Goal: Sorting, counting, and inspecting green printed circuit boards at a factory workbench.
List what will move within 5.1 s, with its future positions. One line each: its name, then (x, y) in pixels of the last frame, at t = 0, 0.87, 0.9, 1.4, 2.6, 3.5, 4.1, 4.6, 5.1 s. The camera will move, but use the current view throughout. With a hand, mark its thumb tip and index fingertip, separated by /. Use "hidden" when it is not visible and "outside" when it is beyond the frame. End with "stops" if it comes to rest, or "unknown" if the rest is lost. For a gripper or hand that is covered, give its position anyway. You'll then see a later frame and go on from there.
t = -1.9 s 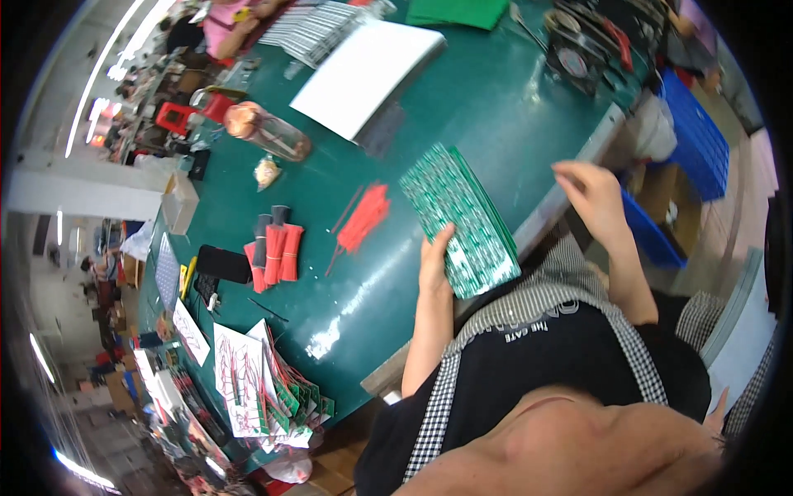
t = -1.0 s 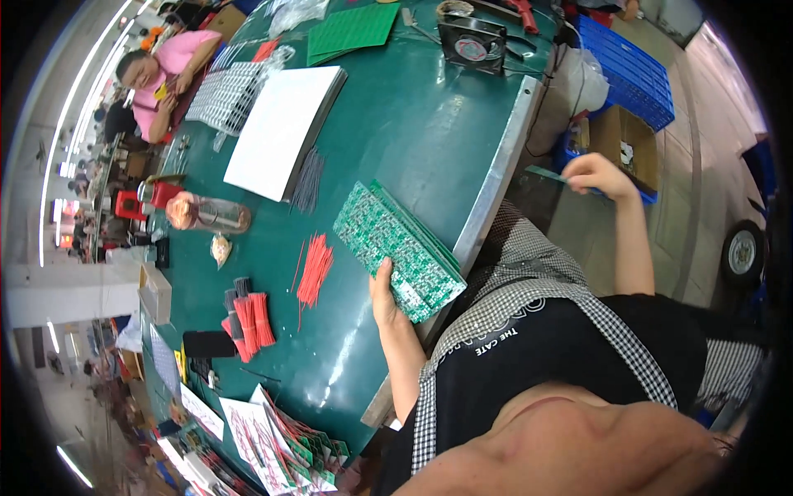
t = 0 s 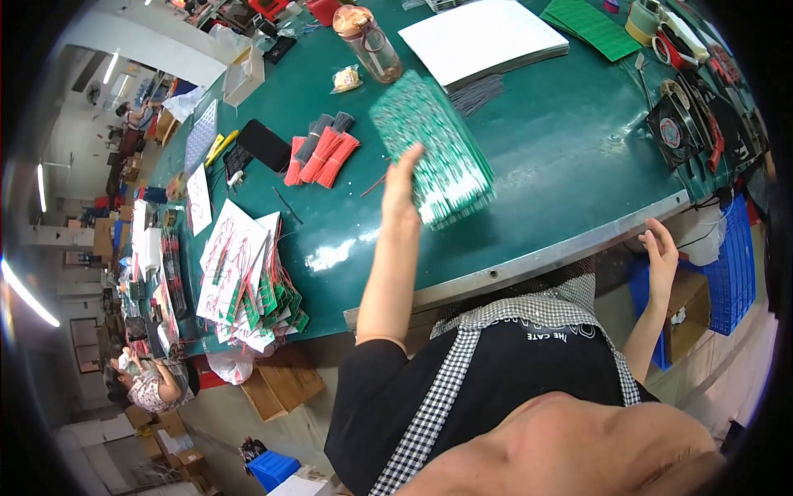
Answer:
stack of green circuit boards: (432, 149) (391, 101) (386, 101) (396, 101) stops
green circuit board half-panel: (586, 32) (586, 32) (586, 32) (585, 30) (620, 292) (631, 271) (618, 275) stops
green circuit board half-panel: (601, 19) (601, 19) (601, 19) (599, 23) (576, 252) (574, 236) (552, 184) stops
left hand: (422, 145)/(425, 141) (388, 92)/(355, 113) (381, 92)/(350, 113) (385, 143)/(350, 131) (556, 253)/(560, 233) (552, 243)/(560, 219) (551, 202)/(563, 168) (575, 249)/(593, 218) (575, 244)/(591, 216)
right hand: (651, 233)/(652, 220) (633, 184)/(631, 166) (630, 161)/(625, 146) (606, 46)/(608, 50) (611, 291)/(611, 266) (616, 274)/(608, 250) (609, 270)/(606, 260) (604, 270)/(600, 258) (602, 267)/(600, 255)

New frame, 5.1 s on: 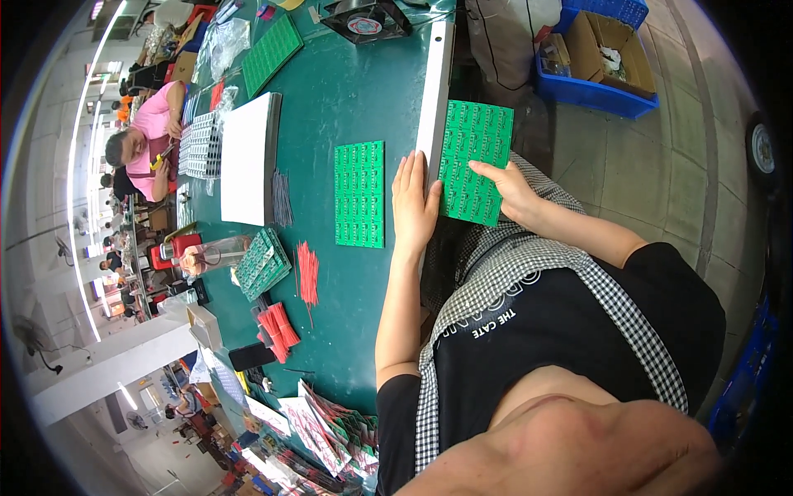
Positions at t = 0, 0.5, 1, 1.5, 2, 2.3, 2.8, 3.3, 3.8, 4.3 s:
green circuit board half-panel: (475, 162) (474, 161) (469, 159) (459, 142) (491, 168) (516, 183) (484, 164) (476, 166) stops
left hand: (437, 183)/(417, 154) (429, 181)/(418, 153) (452, 185)/(425, 149) (446, 190)/(428, 151) (469, 182)/(433, 147) (462, 188)/(456, 170) (458, 221)/(455, 233) (439, 185)/(421, 158) (437, 184)/(420, 159) unknown
right hand: (474, 162)/(465, 156) (469, 160)/(463, 152) (466, 163)/(454, 158) (455, 161)/(435, 160) (496, 177)/(486, 164) (528, 156)/(510, 161) (483, 151)/(476, 141) (473, 153)/(466, 145) stops

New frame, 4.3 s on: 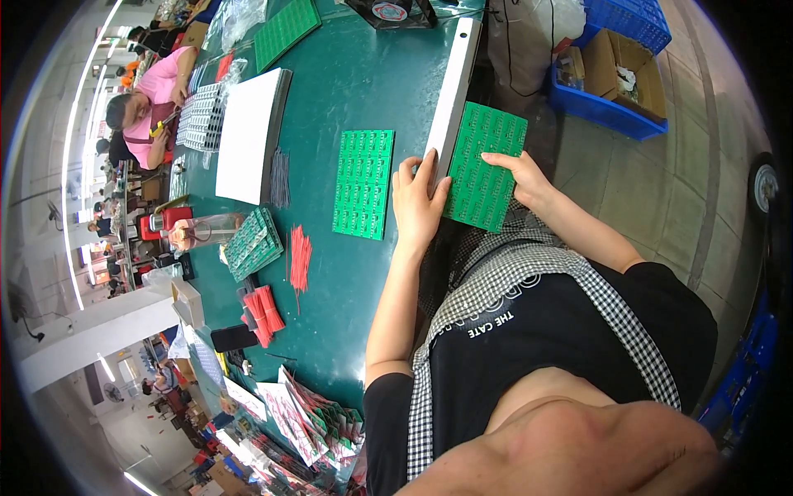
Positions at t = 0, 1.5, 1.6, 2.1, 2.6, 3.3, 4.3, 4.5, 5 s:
green circuit board half-panel: (484, 166) (475, 159) (484, 158) (486, 165) (483, 166) (465, 162) (491, 180) (486, 168) (466, 147)
right hand: (485, 154)/(478, 144) (477, 150)/(460, 148) (488, 150)/(475, 145) (487, 154)/(479, 149) (483, 154)/(475, 150) (467, 151)/(457, 147) (480, 150)/(476, 138) (478, 160)/(467, 153) (451, 153)/(444, 151)

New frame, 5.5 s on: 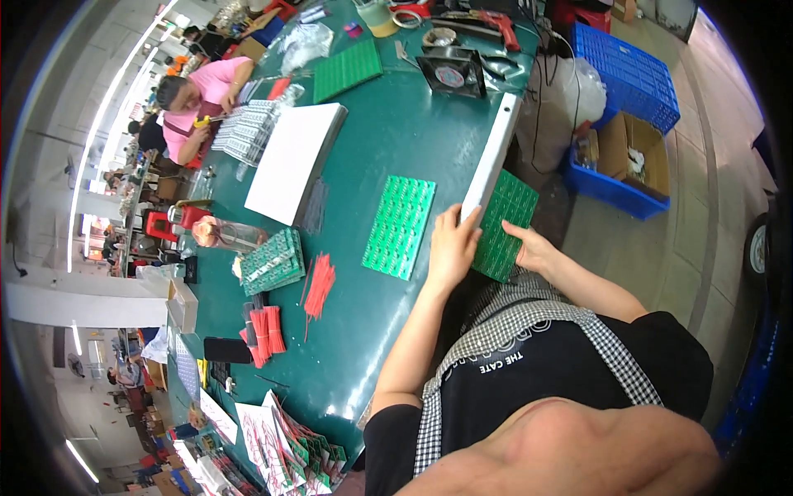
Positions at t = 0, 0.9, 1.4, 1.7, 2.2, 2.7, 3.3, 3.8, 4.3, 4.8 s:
green circuit board half-panel: (503, 224) (512, 213) (458, 231) (265, 282) (266, 264) stops
green circuit board half-panel: (399, 226) (399, 226) (399, 226) (407, 229) (424, 206) (521, 243) (503, 254) (499, 253) (498, 251) (490, 247)
left hand: (476, 235)/(477, 209) (470, 222)/(483, 237) (434, 261)/(420, 238) (271, 298)/(261, 300) (288, 266)/(279, 267) (487, 261)/(485, 236) (468, 252)/(449, 223) unknown
right hand: (503, 221)/(491, 216) (517, 202)/(502, 197) (481, 210)/(468, 201) (437, 211)/(429, 172) (447, 181)/(441, 158) (530, 226)/(518, 220) (507, 238)/(501, 231) (505, 238)/(498, 230) (504, 232)/(498, 227) (495, 231)/(478, 230)

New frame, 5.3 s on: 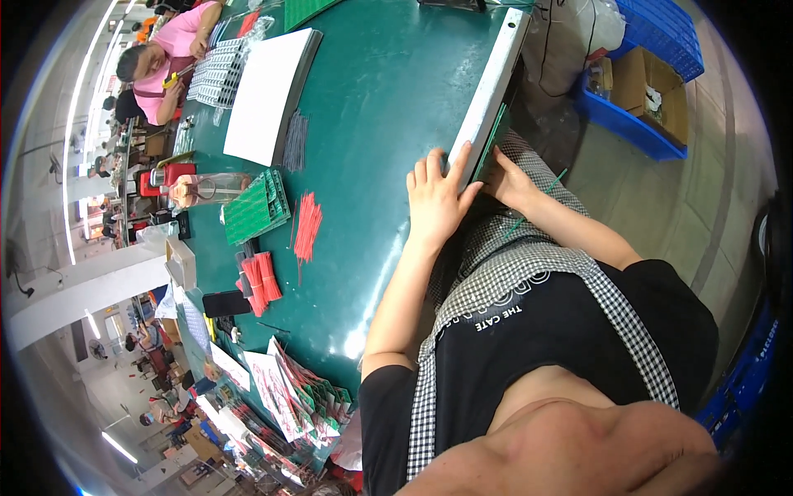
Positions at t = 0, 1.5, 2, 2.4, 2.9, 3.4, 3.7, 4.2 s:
green circuit board half-panel: (492, 143) (510, 177) (498, 176) (501, 177) (497, 179) (496, 181) (486, 173) hidden
left hand: (476, 184)/(463, 147) (504, 209)/(497, 186) (455, 187)/(432, 158) (456, 183)/(436, 158) (457, 184)/(436, 158) (454, 181)/(436, 158) (451, 178)/(439, 159) (471, 187)/(456, 152)
right hand: (495, 147)/(473, 146) (554, 148)/(520, 146) (501, 167)/(496, 156) (504, 169)/(501, 156) (500, 170)/(496, 161) (495, 169)/(491, 158) (489, 165)/(479, 159) (471, 158)/(450, 158)

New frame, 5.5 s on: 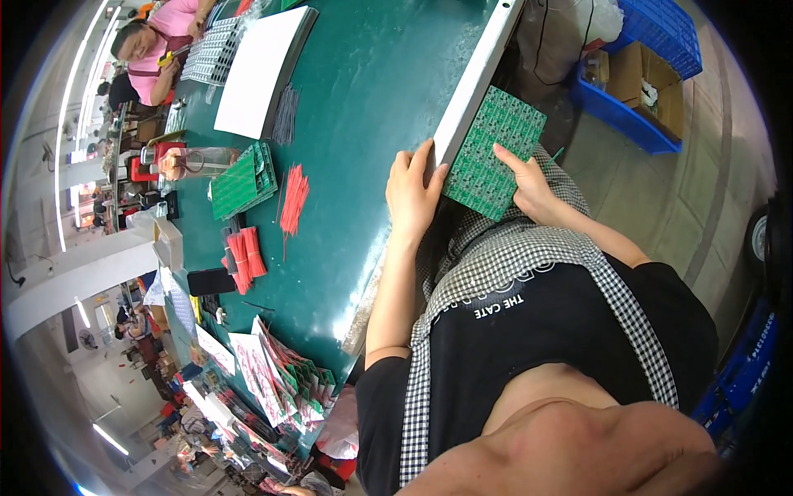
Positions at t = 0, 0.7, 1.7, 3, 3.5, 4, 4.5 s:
green circuit board half-panel: (493, 153) (492, 153) (496, 144) (286, 174) (242, 191) stops
left hand: (443, 168)/(428, 145) (430, 158)/(429, 140) (448, 155)/(448, 146) (287, 199)/(282, 197) (239, 214)/(230, 222) (233, 228)/(222, 232) (241, 197)/(239, 189)
right hand: (499, 145)/(492, 138) (492, 142)/(487, 135) (501, 141)/(485, 134) (314, 155)/(297, 132) (283, 34)/(283, 25) outside outside

